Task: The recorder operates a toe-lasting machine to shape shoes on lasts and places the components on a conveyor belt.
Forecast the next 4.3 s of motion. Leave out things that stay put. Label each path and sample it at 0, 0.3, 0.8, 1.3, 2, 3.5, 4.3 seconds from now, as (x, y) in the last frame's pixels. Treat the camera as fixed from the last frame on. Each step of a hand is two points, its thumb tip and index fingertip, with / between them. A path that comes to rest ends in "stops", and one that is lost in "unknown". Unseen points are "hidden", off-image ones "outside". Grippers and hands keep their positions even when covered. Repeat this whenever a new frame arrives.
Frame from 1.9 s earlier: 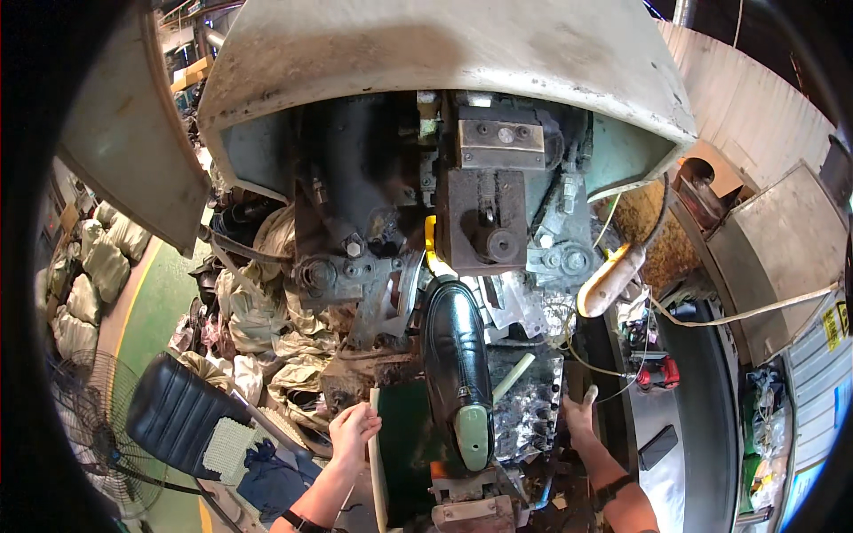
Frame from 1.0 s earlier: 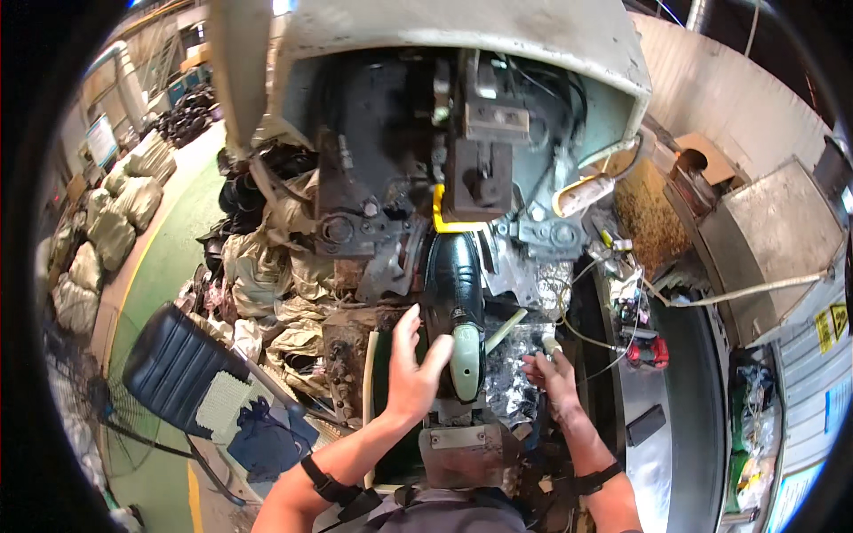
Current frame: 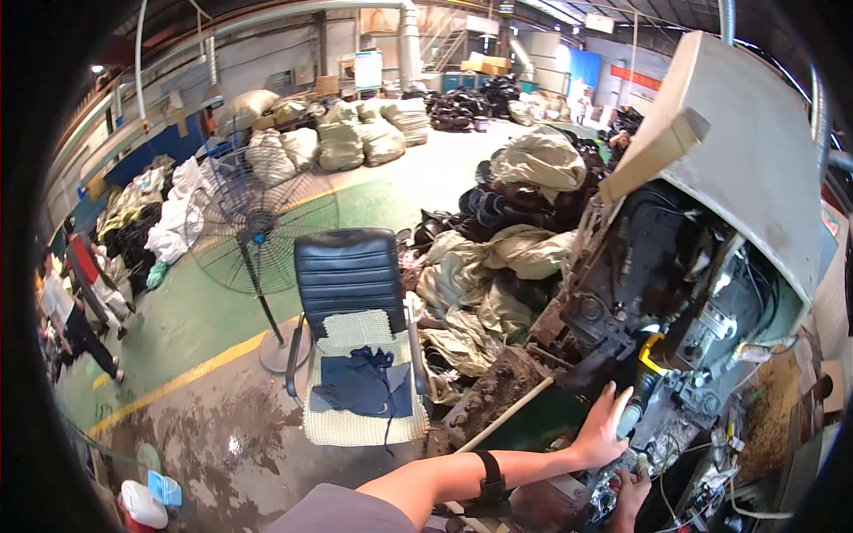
black leather shoe on green last: (637, 400) (637, 400) hidden hidden hidden outside hidden
left hand: (624, 435)/(628, 385) (623, 433)/(627, 385) (649, 440)/(639, 377) (650, 441)/(643, 381) (501, 419)/(503, 416) outside outside
right hand: (624, 470)/(641, 460) (626, 468)/(633, 463) (623, 466)/(633, 452) (622, 470)/(637, 454) (522, 418)/(536, 386) outside unknown

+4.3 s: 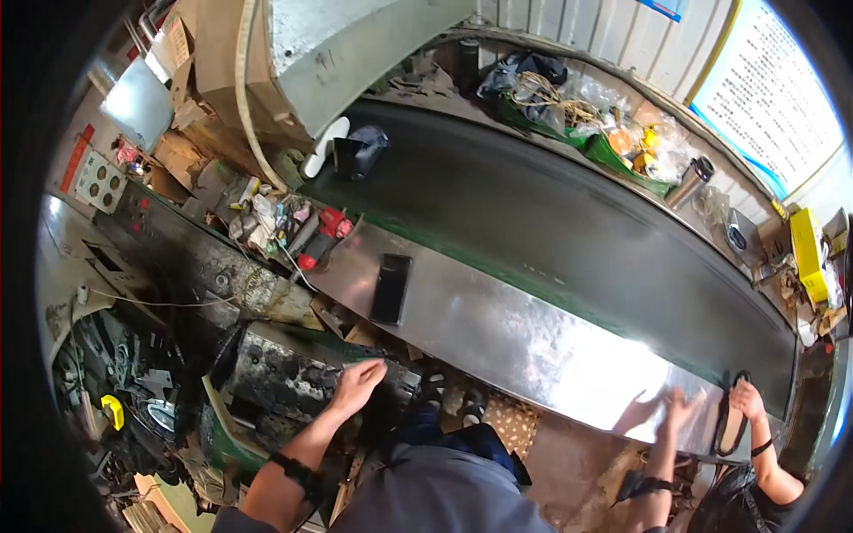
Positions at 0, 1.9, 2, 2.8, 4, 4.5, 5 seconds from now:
black leather shoe upper: (361, 151) (589, 333) (590, 335) (499, 370) (462, 304) (478, 319) hidden
green shoe last with handwritten marks: (325, 147) (483, 286) (488, 296) (495, 322) (477, 353) hidden hidden
left hand: (385, 366)/(384, 360) (480, 361)/(499, 354) (486, 371)/(505, 365) (499, 313)/(498, 314) (469, 256)/(465, 264) (488, 299)/(472, 296) (482, 299)/(465, 291)
right hand: (674, 391)/(686, 389) (606, 380)/(612, 372) (608, 383)/(612, 375) (494, 452)/(487, 437) (475, 390)/(513, 355) (484, 428)/(521, 381) (477, 425)/(511, 370)

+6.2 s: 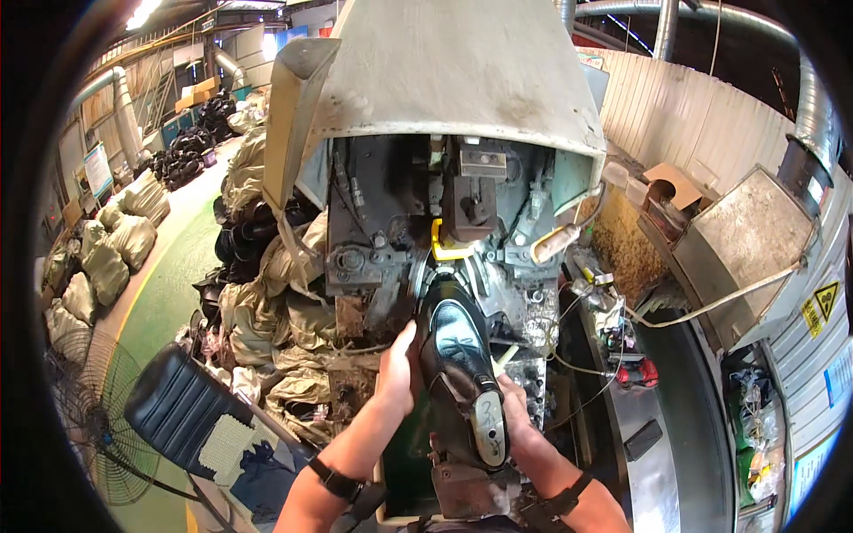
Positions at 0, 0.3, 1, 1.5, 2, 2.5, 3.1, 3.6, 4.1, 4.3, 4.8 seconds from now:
black leather shoe upper: (456, 360) (453, 342) stops
green shoe last with handwritten marks: (488, 424) (478, 394) (471, 399) (469, 405) (463, 406) (462, 404) (468, 403) (466, 398) (469, 398) (466, 399) (462, 401)
left hand: (413, 327)/(430, 324) (422, 344)/(441, 351) (421, 348)/(434, 354) (419, 349)/(432, 357) (418, 344)/(432, 356) (418, 341)/(438, 350) (421, 343)/(437, 352) (419, 339)/(435, 350) (420, 337)/(434, 352) (419, 336)/(425, 353) (417, 339)/(430, 346)
right hand: (490, 376)/(481, 369) (480, 359)/(473, 353) (476, 356)/(470, 350) (478, 356)/(472, 351) (476, 354)/(471, 349) (477, 352)/(468, 348) (479, 352)/(477, 345) (477, 353)/(474, 346) (477, 351)/(475, 346) (477, 349)/(476, 344) (483, 342)/(476, 343)

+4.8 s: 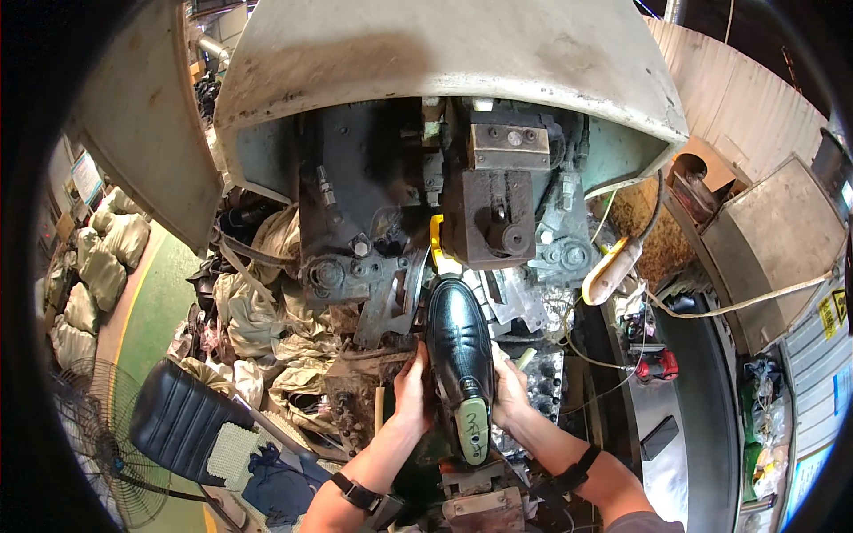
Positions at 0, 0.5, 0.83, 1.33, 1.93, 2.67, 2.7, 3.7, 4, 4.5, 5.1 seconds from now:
left hand: (419, 349)/(434, 352) (349, 467)/(343, 464) (355, 471)/(345, 463) (380, 406)/(379, 396) (425, 369)/(446, 366) (473, 406)/(434, 365) (484, 410)/(439, 365) (489, 414)/(446, 367) (483, 413)/(445, 364) (483, 415)/(439, 372) (477, 411)/(430, 363)
right hand: (496, 348)/(487, 346) (568, 423)/(580, 416) (553, 436)/(557, 435) (533, 373)/(532, 366) (500, 359)/(464, 362) (570, 399)/(577, 381) (577, 407)/(585, 387) (634, 521)/(662, 498) stops

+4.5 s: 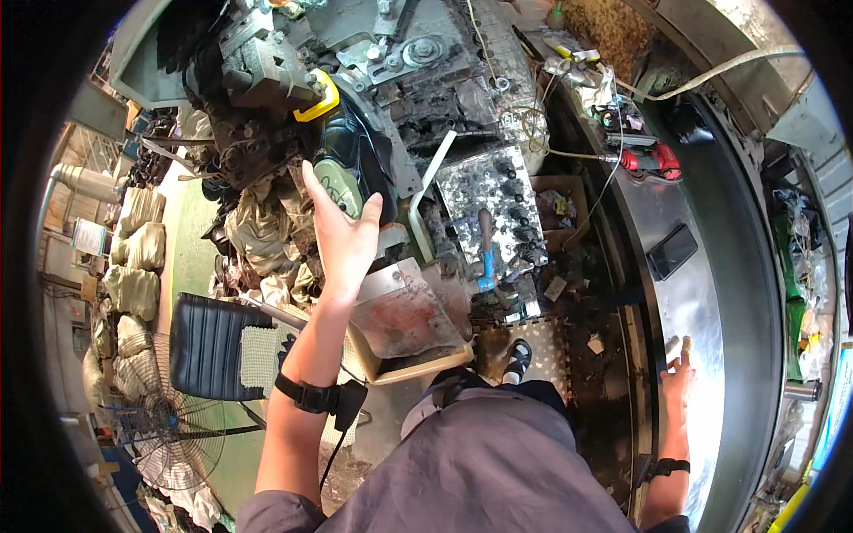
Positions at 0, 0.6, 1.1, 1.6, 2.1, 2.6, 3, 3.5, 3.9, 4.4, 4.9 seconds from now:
black leather shoe upper: (353, 149) (353, 149) (353, 149) (357, 138) (334, 170) (456, 309) (688, 383) (737, 490) stops
green shoe last with handwritten marks: (337, 189) (337, 189) (337, 189) (350, 191) (370, 173) (519, 436) (708, 401) (727, 487) stops
black leather shoe upper: hidden hidden hidden hidden hidden (703, 149) (703, 149) (703, 149) (703, 149) (720, 223) (725, 311)
left hand: (376, 198)/(311, 160) (379, 199)/(317, 161) (330, 209)/(321, 176) (332, 189)/(333, 184) (291, 178)/(298, 170) (411, 235)/(436, 210) (611, 282)/(606, 276) (577, 292)/(570, 280) (703, 225)/(701, 204) (734, 200)/(728, 193) (692, 156)/(689, 141)
right hand: (669, 378)/(688, 340) (666, 376)/(690, 341) (540, 263)/(564, 218) (358, 234)/(393, 166) (368, 235)/(416, 167) (509, 427)/(567, 363) (704, 412)/(714, 404) (709, 428)/(721, 436) (660, 375)/(678, 366) (729, 344)/(736, 353) (730, 356)/(723, 353)

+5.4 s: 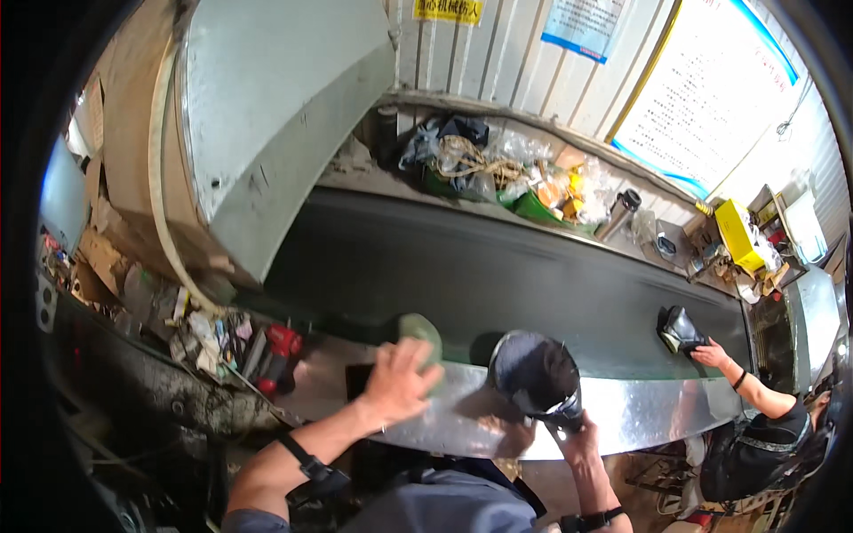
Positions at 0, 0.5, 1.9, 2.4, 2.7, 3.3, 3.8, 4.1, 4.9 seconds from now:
black leather shoe upper: (536, 377) (495, 430) (396, 516) outside outside outside stops
plain green shoe last: (418, 346) (542, 459) outside outside outside outside outside outside outside
left hand: (424, 395)/(432, 372) (472, 371)/(477, 378) (317, 502)/(308, 492) unknown
right hand: (587, 407)/(568, 401) (539, 485)/(549, 468) (419, 508)/(416, 481) outside outside outside stops

